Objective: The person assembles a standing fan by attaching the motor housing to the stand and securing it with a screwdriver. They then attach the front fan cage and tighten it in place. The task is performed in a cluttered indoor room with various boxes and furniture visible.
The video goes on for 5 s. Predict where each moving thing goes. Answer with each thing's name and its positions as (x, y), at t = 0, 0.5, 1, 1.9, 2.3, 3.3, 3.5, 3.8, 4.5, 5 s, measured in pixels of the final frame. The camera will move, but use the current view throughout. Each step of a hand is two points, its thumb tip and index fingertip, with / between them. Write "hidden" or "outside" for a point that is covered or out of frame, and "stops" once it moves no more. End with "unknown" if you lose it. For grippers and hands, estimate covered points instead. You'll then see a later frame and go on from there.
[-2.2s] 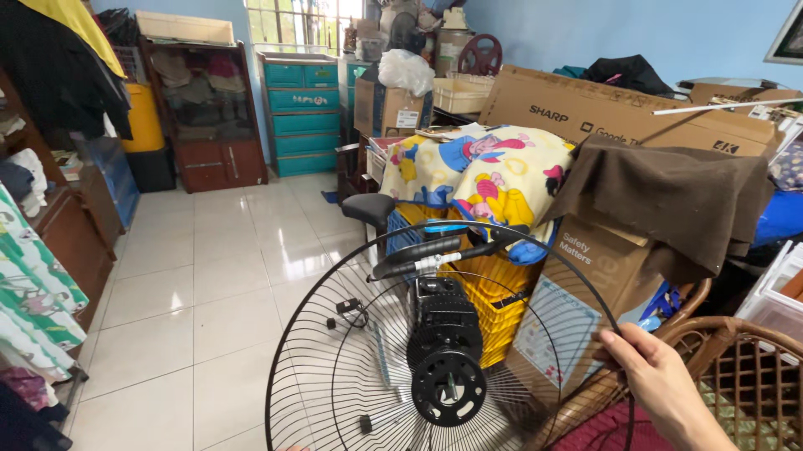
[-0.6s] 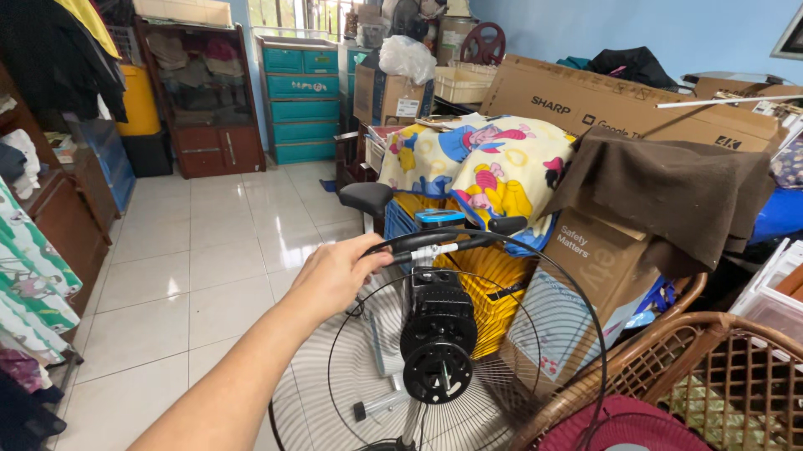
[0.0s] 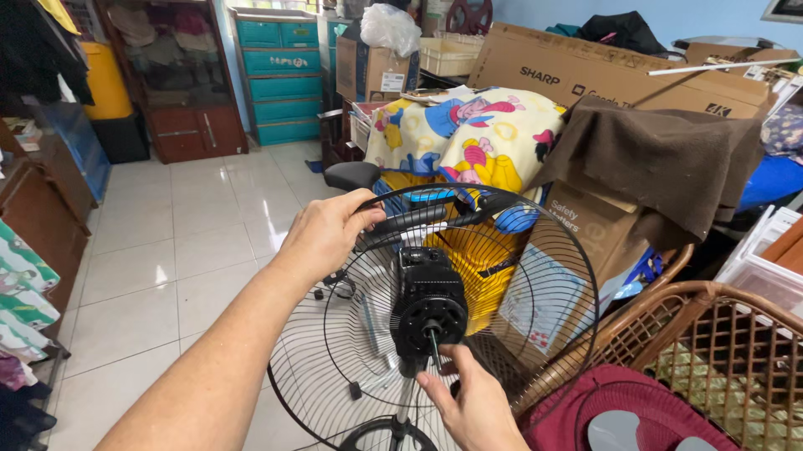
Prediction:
left hand: (378, 215)/(374, 208) (385, 224)/(384, 211) (417, 347)/(441, 312) (423, 356)/(407, 298) (389, 318)/(419, 279) (333, 252)/(331, 247) (326, 252)/(322, 252) (328, 248)/(323, 248) (427, 343)/(434, 295) (438, 344)/(427, 293)
right hand: (422, 378)/(442, 346) (423, 363)/(436, 332) (434, 360)/(439, 332) (429, 364)/(463, 325) (423, 359)/(459, 322) (428, 355)/(451, 312) (429, 355)/(447, 309) (429, 354)/(443, 307) (434, 370)/(455, 321) (436, 380)/(468, 342)

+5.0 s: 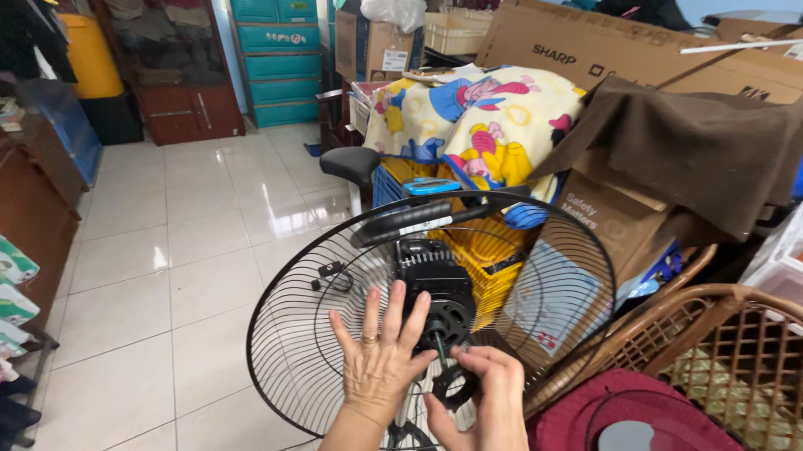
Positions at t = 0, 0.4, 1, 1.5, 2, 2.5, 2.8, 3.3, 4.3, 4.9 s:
black wire rear fan guard: (433, 318) (444, 308) (450, 305) (450, 303) (451, 299) (455, 300) (453, 298) (453, 309) (453, 296) (453, 291)
black plastic locking nut: (454, 386) (452, 367) (447, 341) (447, 334) (446, 329) (449, 329) (448, 332) (441, 338) (445, 331) (445, 325)
left hand: (436, 353)/(424, 298) (438, 348)/(419, 295) (426, 339)/(424, 298) (433, 341)/(423, 298) (430, 344)/(421, 297) (428, 339)/(430, 297) (439, 360)/(430, 301) (429, 347)/(433, 300) (448, 351)/(449, 303) (445, 348)/(451, 303)
right hand: (432, 397)/(470, 356) (427, 377)/(465, 338) (428, 352)/(453, 316) (430, 353)/(461, 318) (430, 348)/(462, 319) (429, 351)/(463, 326) (445, 347)/(457, 325) (430, 364)/(449, 329) (453, 344)/(453, 319) (463, 344)/(456, 320)

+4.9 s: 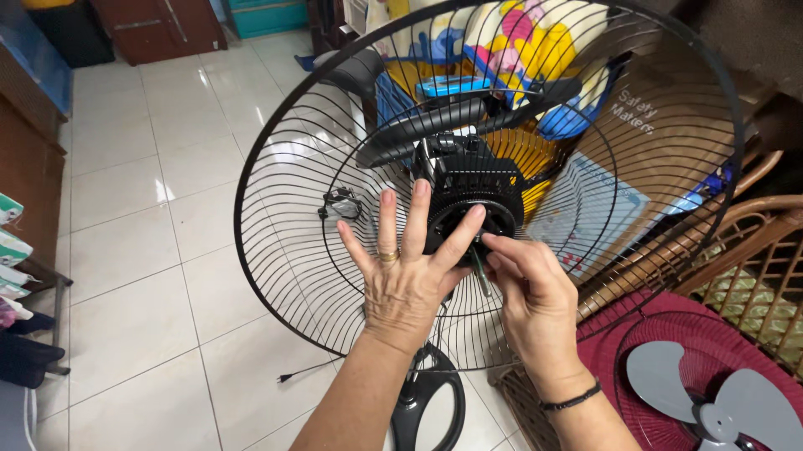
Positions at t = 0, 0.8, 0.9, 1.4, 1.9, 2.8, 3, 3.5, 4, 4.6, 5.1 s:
left hand: (471, 270)/(482, 215) (468, 271)/(482, 216) (465, 270)/(477, 212) (452, 264)/(469, 208) (446, 260)/(465, 207) (467, 266)/(463, 205) stops
right hand: (496, 265)/(489, 235) (468, 273)/(486, 229) (467, 275)/(482, 228) (456, 273)/(492, 228) (451, 266)/(487, 229) (447, 283)/(508, 242) (443, 291)/(488, 269) (450, 298)/(492, 294) (453, 300)/(502, 269) (449, 295)/(481, 273) (484, 271)/(483, 226)

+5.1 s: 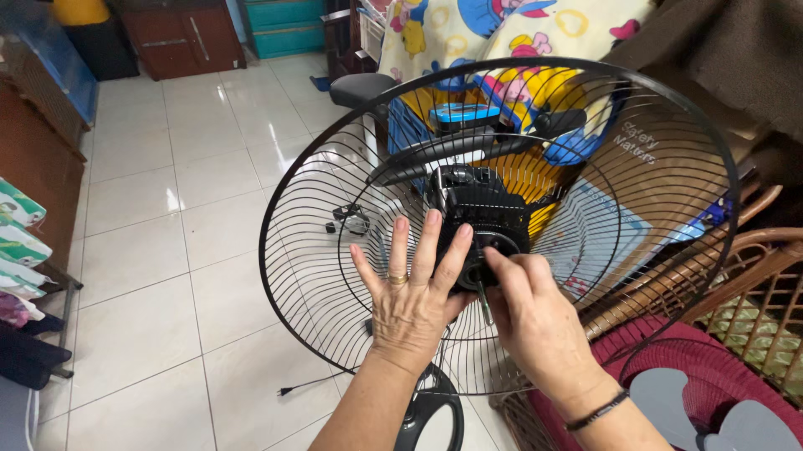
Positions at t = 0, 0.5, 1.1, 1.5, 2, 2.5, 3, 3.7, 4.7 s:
black wire rear fan guard: (493, 236) (493, 236) (491, 235) (498, 243) (495, 241) (493, 238) (494, 266) (492, 270) (487, 275)
black plastic locking nut: (479, 269) (479, 274) (480, 272) (483, 276) (482, 275) (479, 270) (480, 287) (474, 293) (474, 289)
left hand: (475, 295)/(467, 233) (474, 302)/(465, 235) (459, 288)/(465, 234) (455, 282)/(465, 237) (472, 305)/(464, 240) (450, 282)/(461, 237) (403, 223)/(412, 177) (359, 178)/(369, 149) (387, 173)/(367, 127)
right hand: (492, 297)/(492, 253) (490, 308)/(483, 259) (458, 298)/(505, 267) (461, 293)/(489, 260) (487, 298)/(491, 270) (450, 292)/(500, 270) (496, 318)/(466, 274) (479, 310)/(458, 288) (486, 345)/(495, 276)

